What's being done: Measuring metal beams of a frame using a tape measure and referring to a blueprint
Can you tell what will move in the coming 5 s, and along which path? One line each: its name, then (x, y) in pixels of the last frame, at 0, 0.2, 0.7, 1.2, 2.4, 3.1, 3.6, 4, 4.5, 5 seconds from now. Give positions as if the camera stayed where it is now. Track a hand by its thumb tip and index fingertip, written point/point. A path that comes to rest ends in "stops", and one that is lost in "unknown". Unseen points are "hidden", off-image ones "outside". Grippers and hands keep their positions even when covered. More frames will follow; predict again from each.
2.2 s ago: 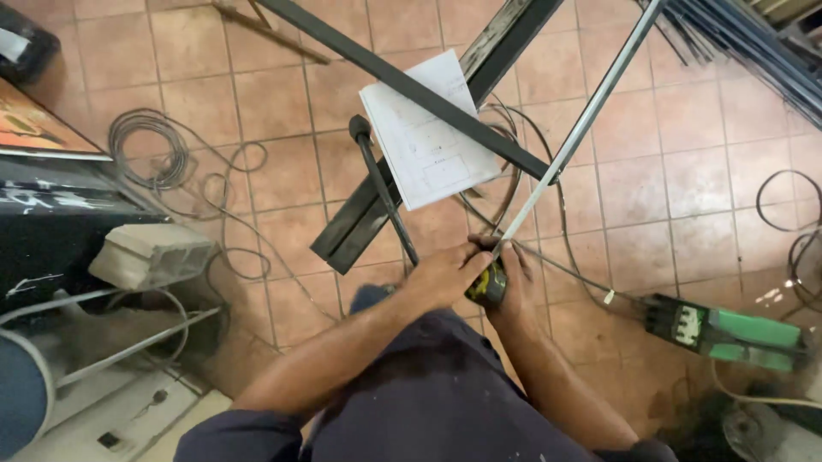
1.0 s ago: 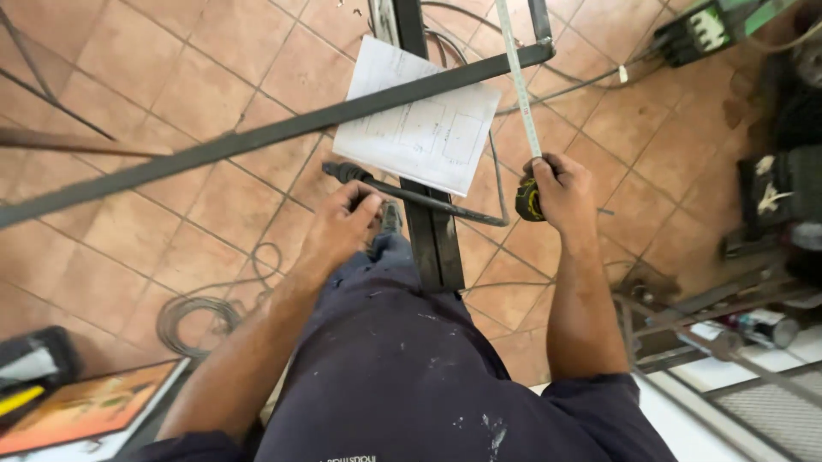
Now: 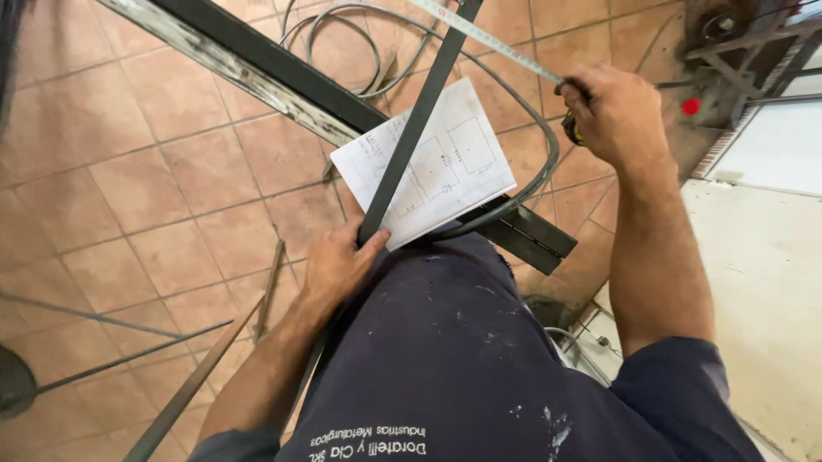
yellow and black tape measure: (573, 126) (574, 119) (586, 108) (589, 112) (583, 104) (584, 108) (594, 112) (596, 114) (559, 96) (517, 74)
white notebook with blueprint sketches: (424, 164) (424, 164) (424, 164) (431, 165) (302, 89) (315, 81) stops
left hand: (384, 232)/(370, 238) (381, 229)/(364, 232) (422, 265)/(424, 250) (430, 224)/(433, 215) (254, 73)/(239, 48) (252, 61)/(229, 22) (223, 35)/(217, 16) (219, 28)/(221, 16) (229, 35)/(227, 20) (228, 35)/(227, 20)
right hand: (568, 90)/(571, 92) (565, 85)/(569, 86) (567, 71)/(561, 76) (570, 71)/(558, 70) (572, 75)/(573, 61) (578, 72)/(575, 66) (592, 69)/(586, 70) (597, 70)/(591, 78) (550, 56)/(555, 46) (513, 29)/(509, 24)

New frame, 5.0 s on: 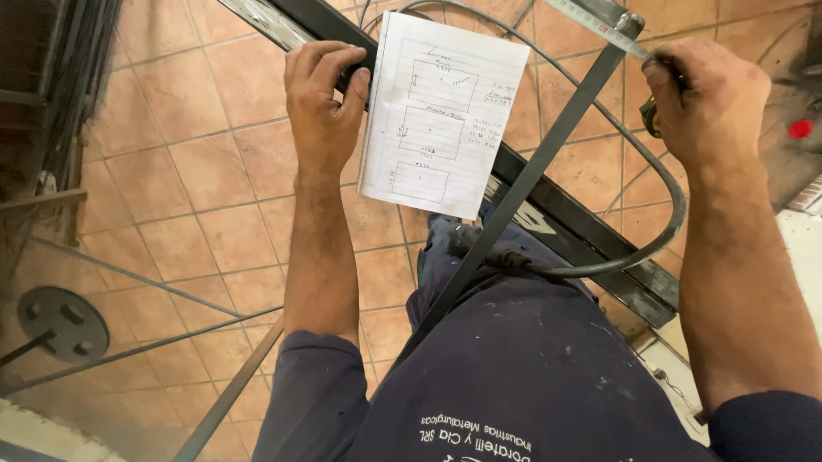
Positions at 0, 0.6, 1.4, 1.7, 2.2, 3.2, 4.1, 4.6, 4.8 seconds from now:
right hand: (657, 67)/(653, 60) (657, 67)/(650, 59) (655, 65)/(647, 57) (653, 64)/(649, 61) (653, 63)/(649, 63) (651, 64)/(645, 58) (654, 57)/(638, 38) stops

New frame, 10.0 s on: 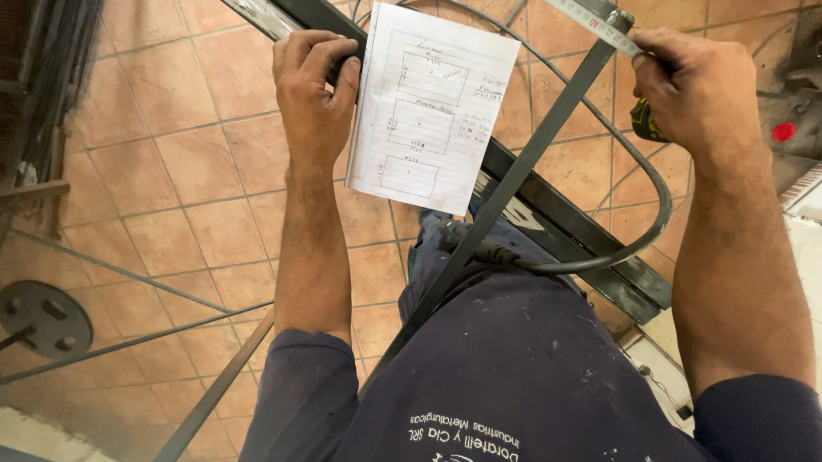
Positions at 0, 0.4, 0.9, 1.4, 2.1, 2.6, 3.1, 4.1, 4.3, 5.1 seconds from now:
yellow and black tape measure: (645, 121) (647, 121) (645, 116) (649, 113) (662, 115) (655, 114) (659, 112) (662, 101) (661, 102) (549, 202)
left hand: (349, 57)/(354, 47) (352, 56)/(355, 45) (346, 55)/(351, 44) (348, 53)/(352, 43) (354, 56)/(355, 46) (349, 54)/(353, 44) (347, 52)/(354, 41) (551, 100)/(597, 43) (554, 99)/(596, 42) (441, 123)/(458, 103)
right hand: (647, 56)/(627, 40) (643, 57)/(630, 38) (639, 54)/(623, 42) (649, 60)/(620, 45) (660, 60)/(630, 54) (648, 58)/(623, 50) (652, 62)/(614, 58) (638, 51)/(606, 61) (639, 53)/(610, 62) (504, 178)/(492, 147)

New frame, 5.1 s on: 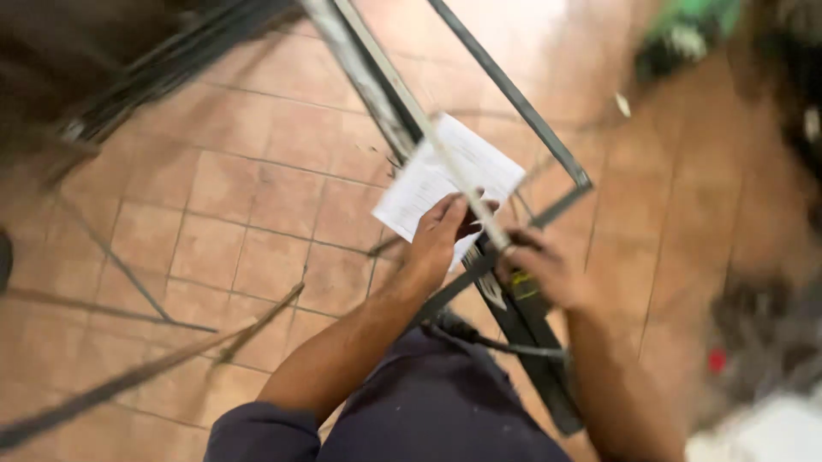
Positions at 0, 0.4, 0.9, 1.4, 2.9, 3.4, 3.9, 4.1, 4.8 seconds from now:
yellow and black tape measure: (521, 282) (368, 315) (209, 426) outside outside outside outside outside outside
left hand: (466, 197)/(479, 193) (325, 263)/(334, 246) (175, 417)/(181, 395) outside outside outside outside outside outside
right hand: (496, 252)/(492, 232) (343, 280)/(332, 276) (156, 421)/(167, 420) (4, 435)/(31, 416) outside outside outside outside outside

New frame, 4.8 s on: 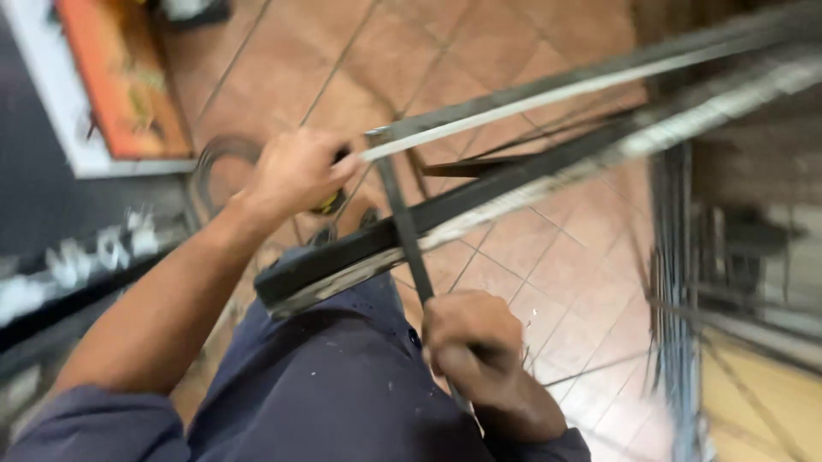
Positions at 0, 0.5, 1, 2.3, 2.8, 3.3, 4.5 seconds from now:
yellow and black tape measure: (330, 196) (417, 286) (569, 373) (539, 459) outside outside outside
left hand: (360, 160)/(340, 167) (462, 263)/(446, 283) (600, 368)/(598, 369) (611, 440)/(603, 437) (644, 418)/(641, 417) (636, 381)/(626, 394) outside
right hand: (438, 341)/(436, 366) (461, 454)/outside outside (569, 459)/(564, 446) (542, 459)/(536, 442) outside outside

